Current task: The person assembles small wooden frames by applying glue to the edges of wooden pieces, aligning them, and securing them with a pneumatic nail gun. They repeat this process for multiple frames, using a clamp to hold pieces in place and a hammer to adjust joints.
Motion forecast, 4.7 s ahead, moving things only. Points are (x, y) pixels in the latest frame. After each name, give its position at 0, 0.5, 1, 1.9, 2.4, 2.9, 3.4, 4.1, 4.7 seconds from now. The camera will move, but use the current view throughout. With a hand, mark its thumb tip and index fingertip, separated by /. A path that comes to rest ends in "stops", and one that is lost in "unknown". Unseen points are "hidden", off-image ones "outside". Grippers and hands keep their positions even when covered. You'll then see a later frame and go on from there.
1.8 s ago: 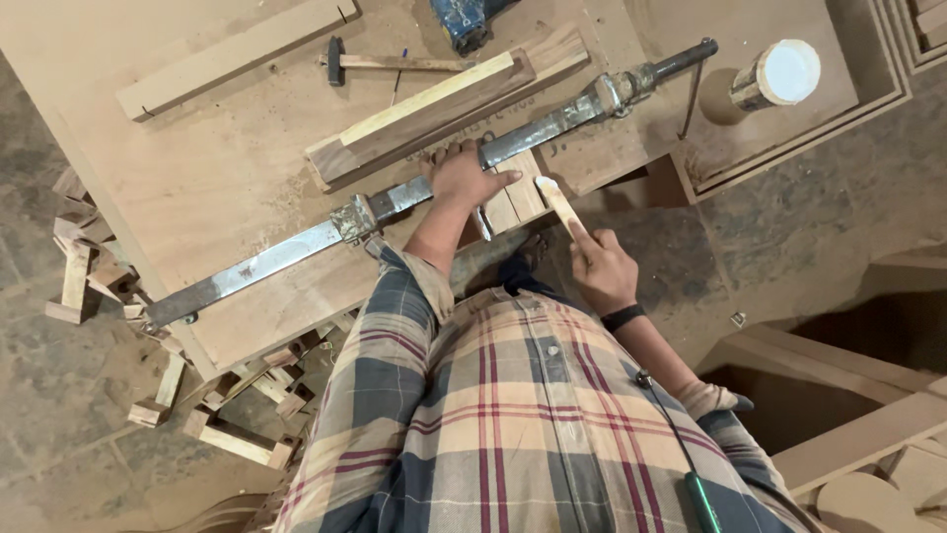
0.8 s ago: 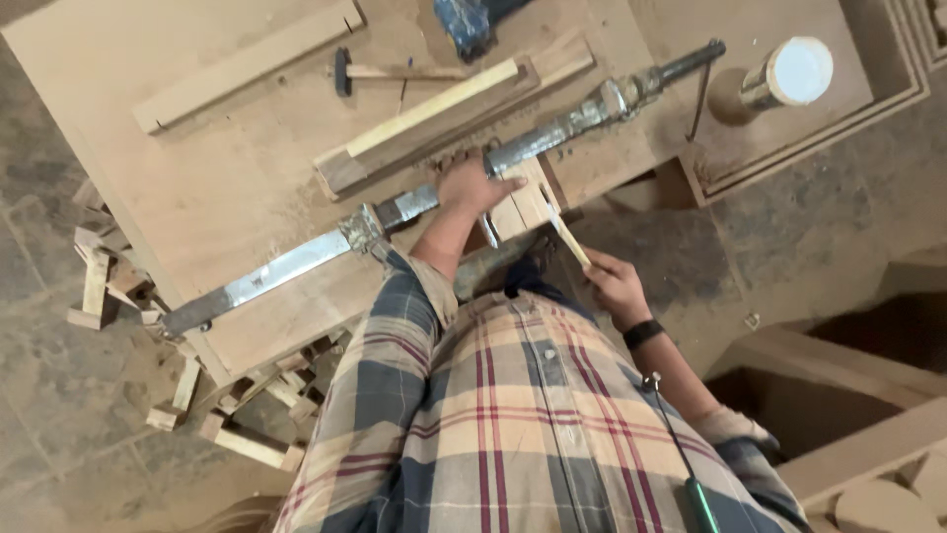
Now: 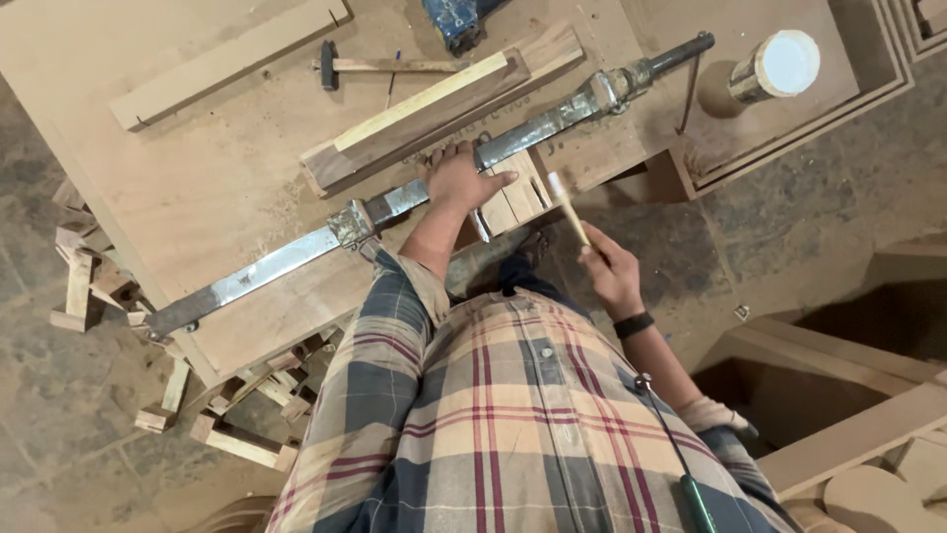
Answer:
flat wooden glue stick: (571, 215) (578, 235) (569, 219) (808, 53) stops
pale wooden slat: hidden hidden hidden hidden hidden hidden hidden (611, 199) (589, 145)
left hand: (518, 177)/(474, 139) (518, 177)/(473, 140) (514, 180)/(469, 145) (488, 194)/(449, 177) (519, 487)/(506, 516) outside outside (616, 241)/(637, 236) (508, 233)/(475, 220)
right hand: (586, 239)/(585, 214) (583, 262)/(581, 238) (581, 252)/(582, 229) (810, 75)/(817, 66) (624, 197)/(626, 188) (573, 324)/(576, 312) (623, 345)/(621, 335) (555, 210)/(551, 173) (554, 188)/(541, 146)

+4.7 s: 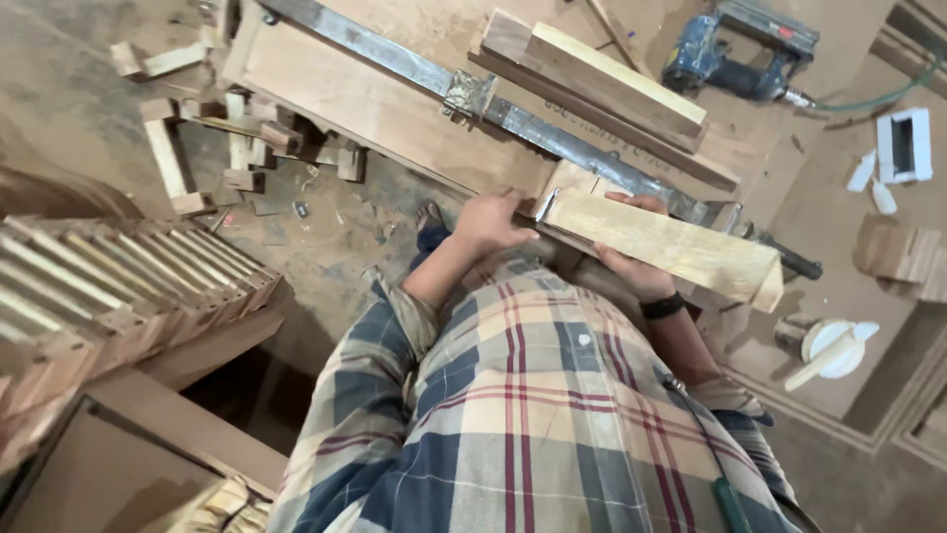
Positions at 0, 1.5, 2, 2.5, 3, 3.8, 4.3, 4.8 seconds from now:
wooden-handled hammer: (614, 33) (614, 33) (614, 33) (614, 33) (614, 33) outside (786, 157) (705, 262)
pale wooden slat: (658, 244) (629, 229) (597, 245) (588, 242) (590, 228) (609, 191) (613, 202) (592, 216)
left hand: (534, 237)/(524, 203) (625, 281)/(669, 180) (645, 285)/(677, 243) (627, 254)/(651, 235) (571, 260)/(600, 192) (575, 222)/(592, 160) (608, 251)/(631, 171) (601, 258)/(619, 192)
right hand: (601, 244)/(630, 207) (629, 201)/(599, 166) (617, 237)/(601, 222) (603, 259)/(593, 244) (662, 132)/(672, 93) (696, 25)/outside (793, 231)/(815, 187) (779, 318)/(760, 292)

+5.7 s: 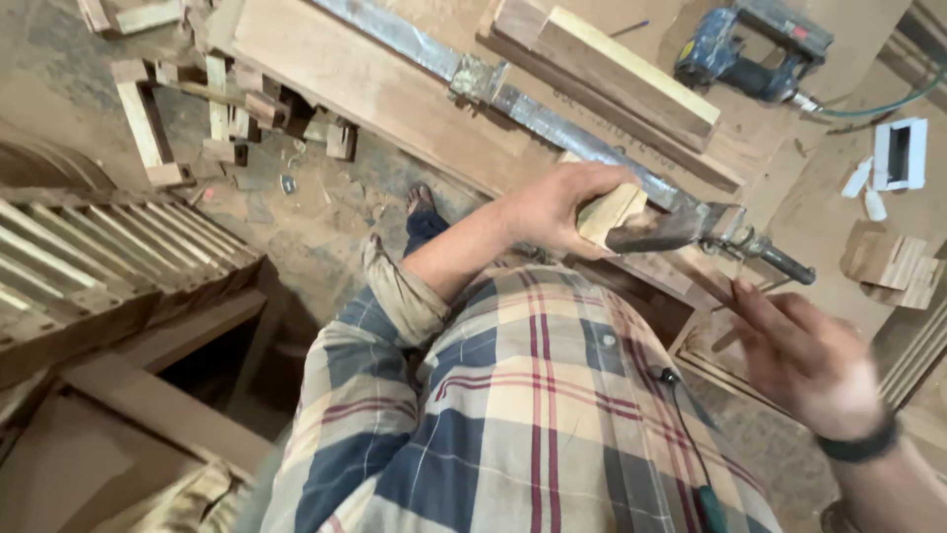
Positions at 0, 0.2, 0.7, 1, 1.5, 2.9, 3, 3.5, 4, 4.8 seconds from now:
wooden-handled hammer: (707, 271) (833, 357) (781, 300) (723, 262) (693, 322) (650, 318) stops
pale wooden slat: (608, 213) (615, 214) (617, 206) (606, 202) (518, 193) (569, 218) (570, 216) (602, 211) (603, 212) (602, 204)
slotted wooden block: (605, 207) (605, 207) (605, 207) (605, 207) (605, 207) (617, 248) (621, 247) (689, 213) (666, 195) (666, 191)
left hand: (610, 254)/(639, 189) (614, 257)/(644, 188) (619, 249)/(645, 178) (606, 241)/(623, 178) (527, 211)/(539, 176) (518, 221)/(544, 158) (522, 231)/(553, 154) (579, 246)/(625, 168) (585, 247)/(634, 164) (611, 259)/(634, 134)
right hand: (779, 355)/(765, 309) (775, 350)/(760, 299) (785, 330)/(768, 298) (696, 308)/(713, 285) (653, 313)/(659, 313) (582, 266)/(648, 231) (590, 261)/(650, 230) (638, 275)/(761, 178) (632, 259)/(691, 144) (625, 253)/(683, 126)

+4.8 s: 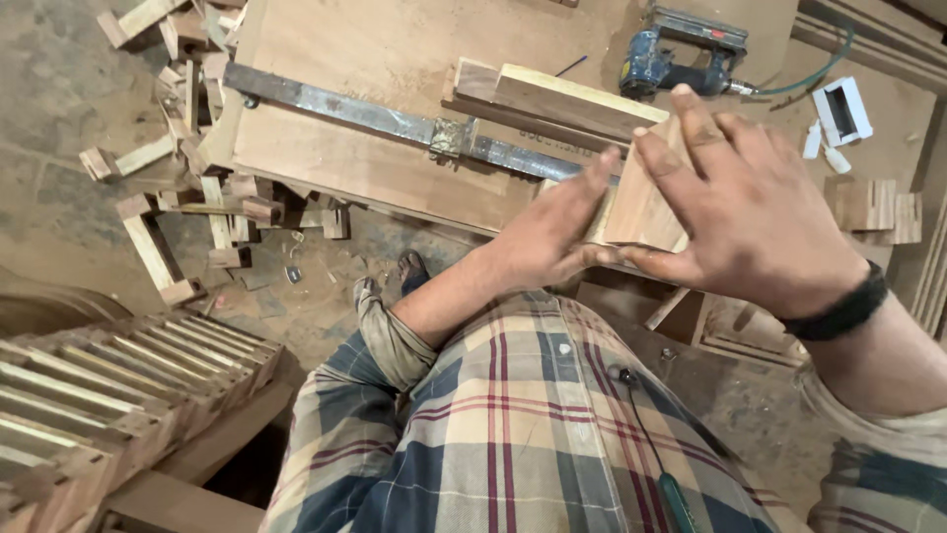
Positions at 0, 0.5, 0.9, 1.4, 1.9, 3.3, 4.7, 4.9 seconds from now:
wooden-handled hammer: (670, 305) (670, 305) (670, 305) (670, 305) (670, 305) (814, 291) (729, 257) (724, 252)
pale wooden slat: (596, 216) (597, 227) hidden hidden hidden (595, 206) (551, 190) (559, 195)
slotted wooden block: (651, 190) (662, 193) (676, 193) (664, 187) (658, 193) (667, 192) (659, 197) (659, 191)
left hand: (618, 264)/(608, 149) (629, 275)/(642, 115) (632, 273)/(650, 122) (619, 280)/(619, 135) (615, 278)/(623, 135) (615, 268)/(660, 104) (613, 278)/(624, 135) (627, 266)/(634, 117)
right hand: (630, 254)/(649, 132) (656, 275)/(719, 114) (687, 282)/(771, 164) (639, 254)/(683, 160) (634, 261)/(676, 169) (835, 327)/(826, 310) (758, 328)/(767, 287) (769, 335)/(787, 276)

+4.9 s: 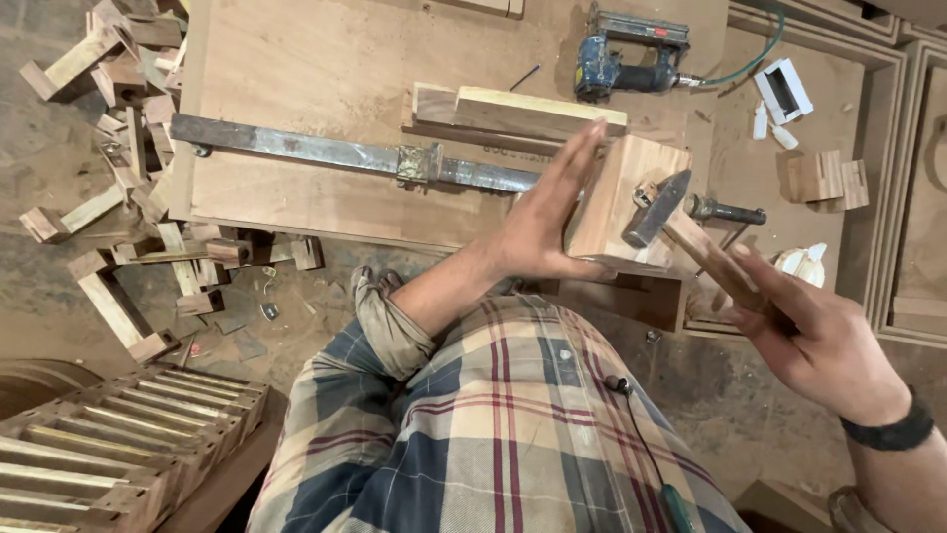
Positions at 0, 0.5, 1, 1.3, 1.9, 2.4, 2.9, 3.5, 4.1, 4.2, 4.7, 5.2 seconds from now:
wooden-handled hammer: (695, 244) (745, 238) (702, 265) (768, 324) (632, 296) (659, 287) (562, 265) (520, 245) (514, 246) (505, 238) (570, 247) (639, 293)
pale wooden slat: (534, 213) (554, 221) (572, 227) (559, 251) (537, 235) (533, 235) (545, 233) (546, 233) (548, 235) (548, 235) (542, 237) (532, 242)
slotted wooden block: hidden hidden (522, 210) (446, 236) (429, 224) (428, 231) (444, 229) (446, 228) (444, 229) (446, 230) (443, 232) (436, 235)
slotted wooden block: (629, 201) (634, 198) (647, 197) (673, 245) (618, 265) (621, 265) (633, 258) (632, 259) (633, 260) (635, 261) (629, 264) (624, 273)
left hand: (609, 275)/(597, 135) (614, 266)/(609, 136) (579, 261)/(580, 173) (537, 273)/(572, 219) (536, 246)/(531, 233) (540, 245)/(532, 235) (449, 216)/(425, 199) (453, 213)/(434, 196) (453, 218)/(431, 200) (452, 224)/(432, 208) (451, 218)/(434, 206) (446, 217)/(429, 213)
right hand: (749, 321)/(757, 263) (784, 300)/(773, 279) (728, 324)/(738, 276) (730, 358)/(739, 356) (622, 328)/(650, 298) (641, 325)/(654, 287) (572, 305)/(572, 265) (533, 277)/(517, 237) (532, 277)/(522, 238) (533, 279)/(520, 240) (574, 292)/(578, 255) (641, 336)/(657, 300)

